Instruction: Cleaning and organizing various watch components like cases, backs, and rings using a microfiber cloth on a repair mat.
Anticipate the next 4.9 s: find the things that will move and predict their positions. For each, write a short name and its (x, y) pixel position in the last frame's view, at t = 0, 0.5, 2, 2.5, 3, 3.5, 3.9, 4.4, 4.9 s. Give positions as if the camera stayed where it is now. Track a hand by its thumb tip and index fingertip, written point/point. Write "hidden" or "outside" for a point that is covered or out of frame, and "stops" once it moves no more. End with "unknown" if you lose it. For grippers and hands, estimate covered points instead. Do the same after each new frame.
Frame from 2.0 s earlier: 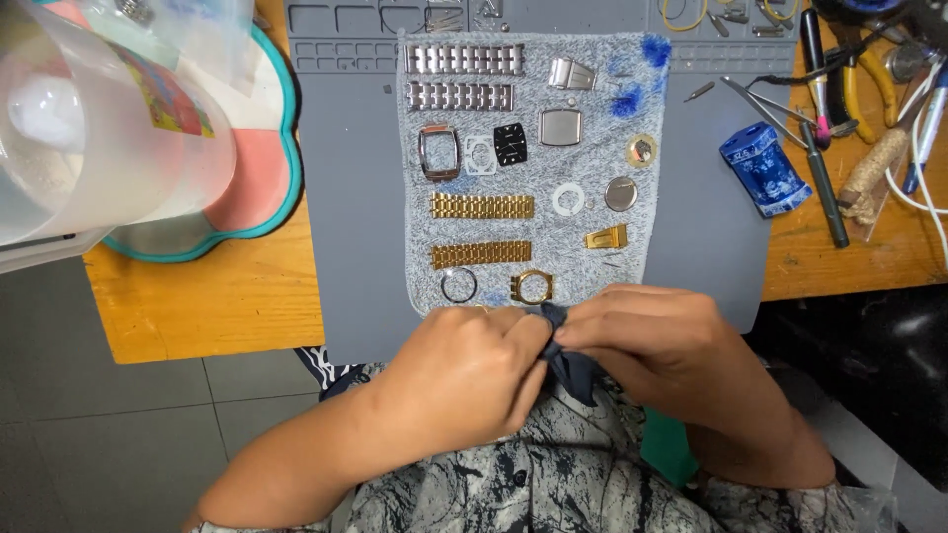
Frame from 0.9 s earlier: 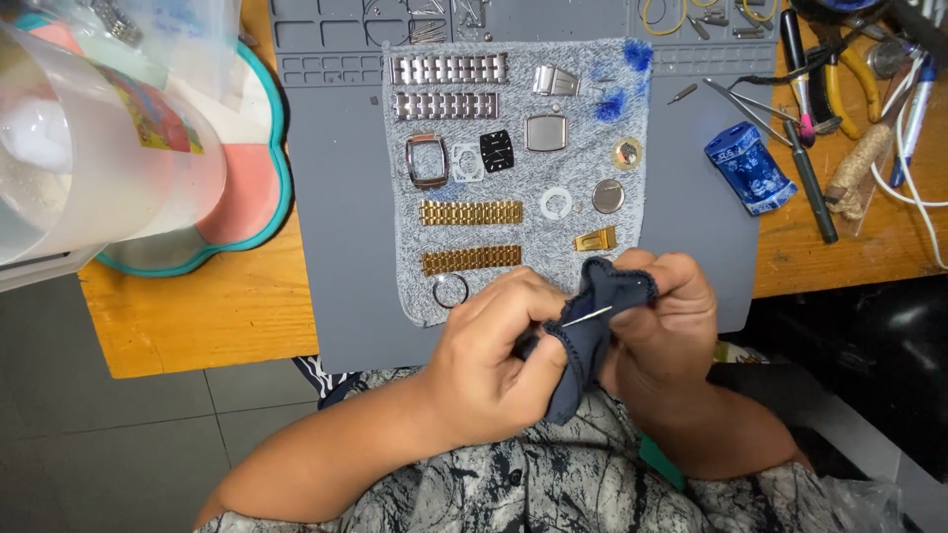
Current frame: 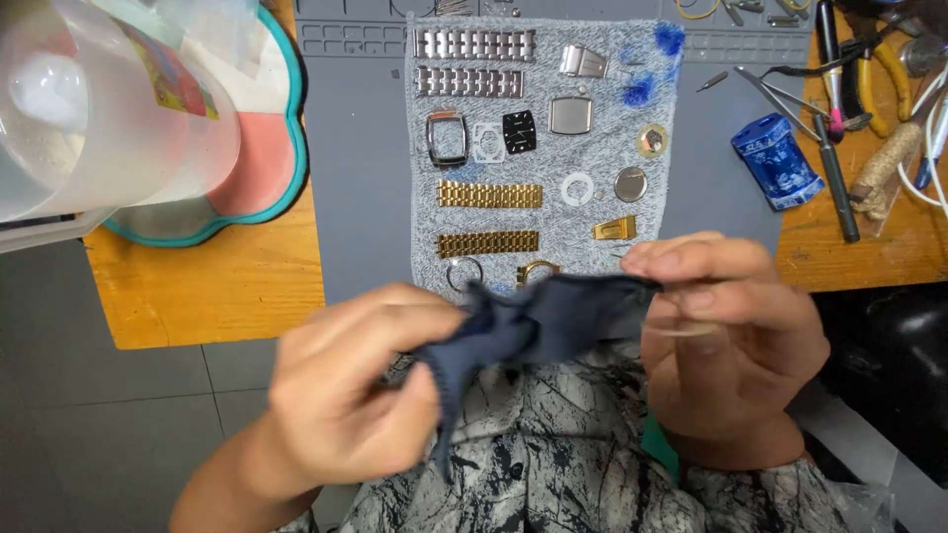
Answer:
dark navy microfiber cloth: (526, 329) (294, 221) (265, 213) stops
clear round watch crystal: (684, 330) (602, 283) (591, 267) (577, 340) (580, 312) (583, 282) (558, 277) (350, 238) (333, 244)
dark round bezel ring: (464, 274) (464, 274) (455, 273) (454, 305) (445, 305) (555, 287) (556, 282) (352, 241) (338, 246)
blue hexagonal watch tool: (778, 161) (778, 161) (778, 161) (778, 161) (778, 161) (778, 161) (778, 161) (752, 186) (423, 304)
left hand: (435, 369)/(459, 322) (211, 305)/(208, 223) (455, 293)/(450, 289) (471, 328)/(450, 319) (463, 328)/(428, 333) (561, 310)/(563, 263) (552, 294)/(565, 263) (343, 249)/(349, 226) (329, 254)/(336, 225)
right hand: (701, 324)/(695, 308) (620, 284)/(621, 263) (607, 268)/(594, 265) (588, 340)/(594, 352) (609, 344)/(603, 349) (600, 281)/(592, 280) (584, 278)/(589, 274) (743, 215)/(786, 166) (415, 335)/(385, 315)

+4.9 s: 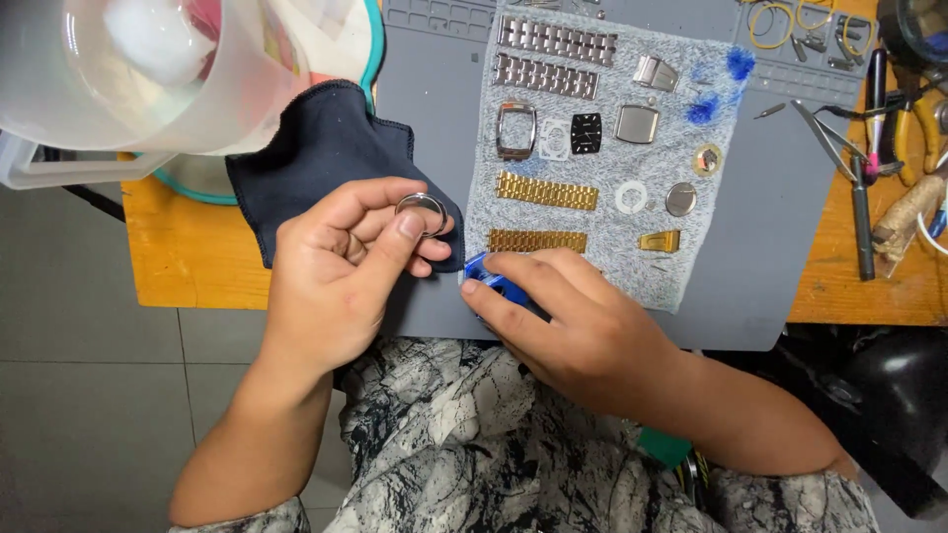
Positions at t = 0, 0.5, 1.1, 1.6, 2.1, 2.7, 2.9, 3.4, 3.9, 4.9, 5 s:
clear round watch crystal: (421, 212) (624, 135) (667, 92) (677, 100) (679, 113) (692, 122) (692, 125) (696, 139) (699, 146) (698, 132) (698, 124)
dark round bezel ring: (421, 215) (623, 138) (666, 95) (677, 100) (679, 113) (692, 122) (692, 125) (696, 139) (699, 145) (698, 131) (698, 123)
left hand: (418, 222)/(424, 194) (626, 143)/(636, 121) (665, 105)/(658, 99) (670, 105)/(672, 96) (674, 116)/(680, 105) (688, 115)/(695, 108) (685, 123)/(699, 110) (683, 143)/(699, 124) (686, 143)/(706, 123) (679, 139)/(699, 115) (683, 131)/(699, 112)
right hand: (500, 312)/(472, 289) (755, 189)/(774, 116) (674, 110)/(670, 107) (687, 110)/(680, 95) (690, 122)/(693, 109) (697, 141)/(704, 121) (694, 146)/(704, 121) (701, 157)/(712, 131) (703, 172)/(700, 142) (690, 162)/(715, 130) (697, 157)/(714, 121)

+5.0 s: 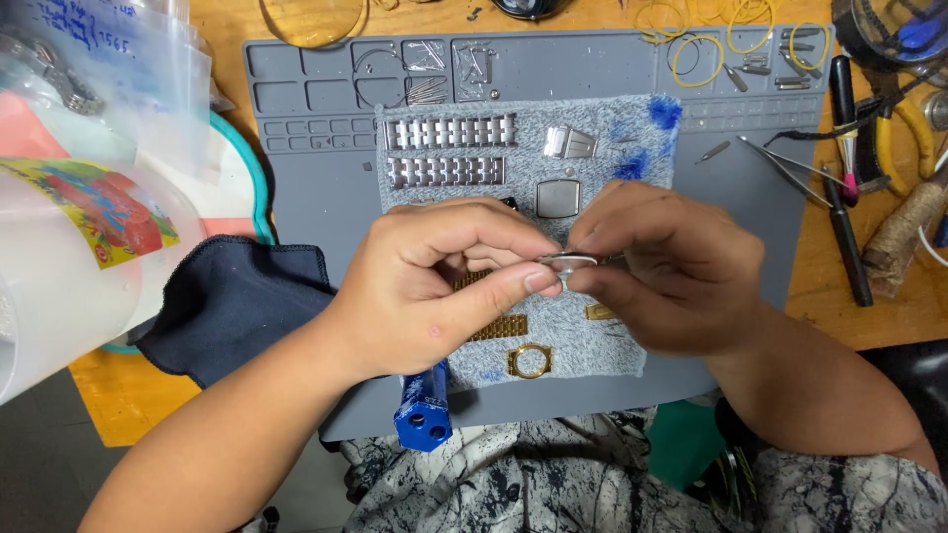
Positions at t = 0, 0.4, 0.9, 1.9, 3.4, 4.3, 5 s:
clear round watch crystal: (567, 261) (564, 256) (569, 258) (564, 248) (547, 249) (575, 242) (560, 253)
dark round bezel ring: (567, 259) (564, 255) (569, 257) (564, 248) (547, 249) (575, 242) (560, 253)
left hand: (544, 281)/(558, 259) (545, 268)/(545, 259) (547, 292)/(558, 265) (536, 262)/(538, 247) (536, 254)/(531, 260) (548, 262)/(552, 241) (540, 260)/(550, 249)
right hand: (579, 286)/(591, 248) (570, 278)/(585, 246) (583, 278)/(592, 246) (589, 265)/(582, 226) (565, 265)/(562, 243) (575, 269)/(602, 237) (572, 246)/(580, 248)

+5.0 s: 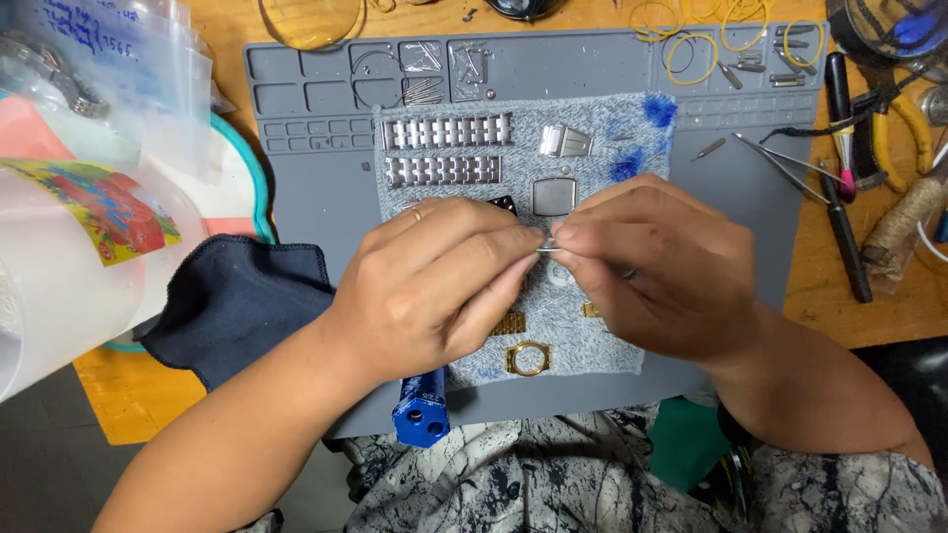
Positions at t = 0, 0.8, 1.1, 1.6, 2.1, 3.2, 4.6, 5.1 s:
clear round watch crystal: (548, 247) (541, 250) (558, 253) (548, 254) (547, 248) (546, 267) (553, 247) (549, 250)
dark round bezel ring: (548, 247) (541, 250) (558, 253) (548, 254) (547, 248) (546, 267) (553, 247) (549, 250)
left hand: (526, 253)/(537, 243) (518, 269)/(525, 266) (542, 273)/(541, 242) (527, 272)/(537, 259) (531, 277)/(544, 262) (532, 293)/(535, 292) (531, 261)/(527, 242) (530, 254)/(537, 236)
right hand: (561, 240)/(568, 242) (562, 258)/(559, 261) (579, 242)/(585, 250) (572, 266)/(569, 254) (575, 268)/(568, 265) (563, 272)/(566, 288) (569, 259)/(580, 239) (583, 266)/(577, 252)

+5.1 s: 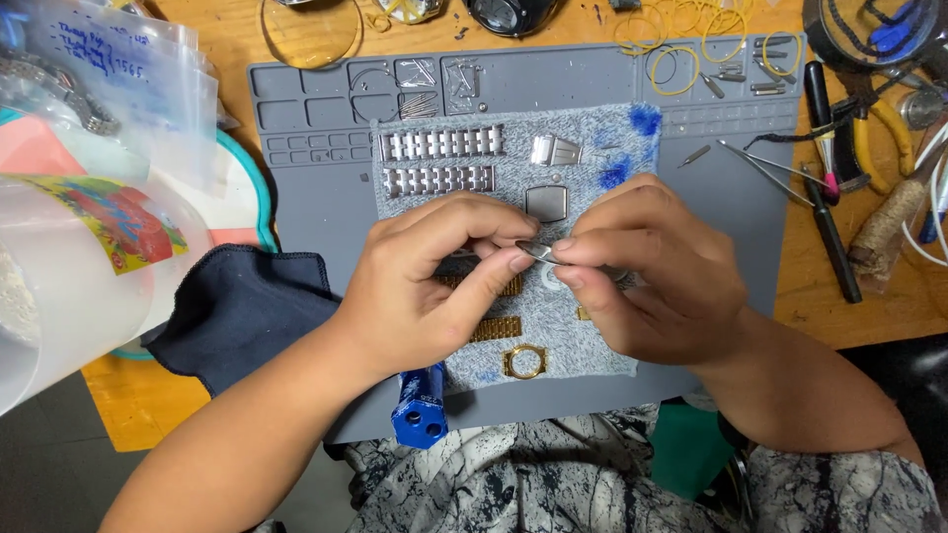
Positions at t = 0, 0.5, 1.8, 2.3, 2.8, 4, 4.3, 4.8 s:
left hand: (521, 255)/(528, 238) (516, 260)/(522, 267) (522, 255)/(521, 246) (512, 259)/(509, 260) (525, 242)/(514, 248) (499, 248)/(502, 272) (500, 254)/(502, 267) (530, 249)/(510, 261)
right hand: (572, 266)/(566, 253) (572, 250)/(562, 264) (554, 239)/(553, 242) (550, 247)/(555, 261) (545, 245)/(545, 245) (558, 247)/(575, 263) (557, 245)/(575, 265) (561, 250)/(557, 228)

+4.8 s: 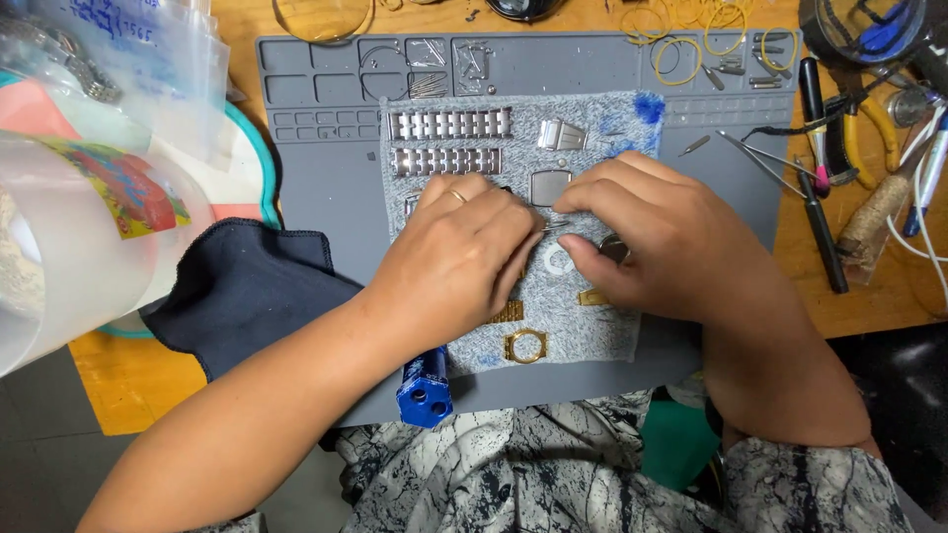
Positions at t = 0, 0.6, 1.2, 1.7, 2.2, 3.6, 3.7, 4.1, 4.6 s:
clear round watch crystal: (550, 224) hidden hidden (552, 210) (554, 227) (563, 228) (562, 229) (577, 222) (615, 330)
dark round bezel ring: (550, 224) hidden hidden (552, 210) (554, 227) (563, 228) (562, 229) (577, 222) (615, 330)
left hand: (537, 230)/(517, 242) (528, 236)/(512, 252) (520, 230)/(507, 262) (525, 216)/(521, 221) (540, 234)/(541, 230) (536, 248)/(550, 234) (528, 241)/(545, 236) (537, 226)/(543, 199) (531, 215)/(532, 203)
right hand: (567, 232)/(563, 211) (559, 228)/(565, 241) (558, 230)/(589, 254) (578, 217)/(581, 190) (569, 229)/(570, 219) (581, 251)/(579, 236) (577, 251)/(583, 233) (603, 248)/(598, 239) (625, 356)/(627, 347)

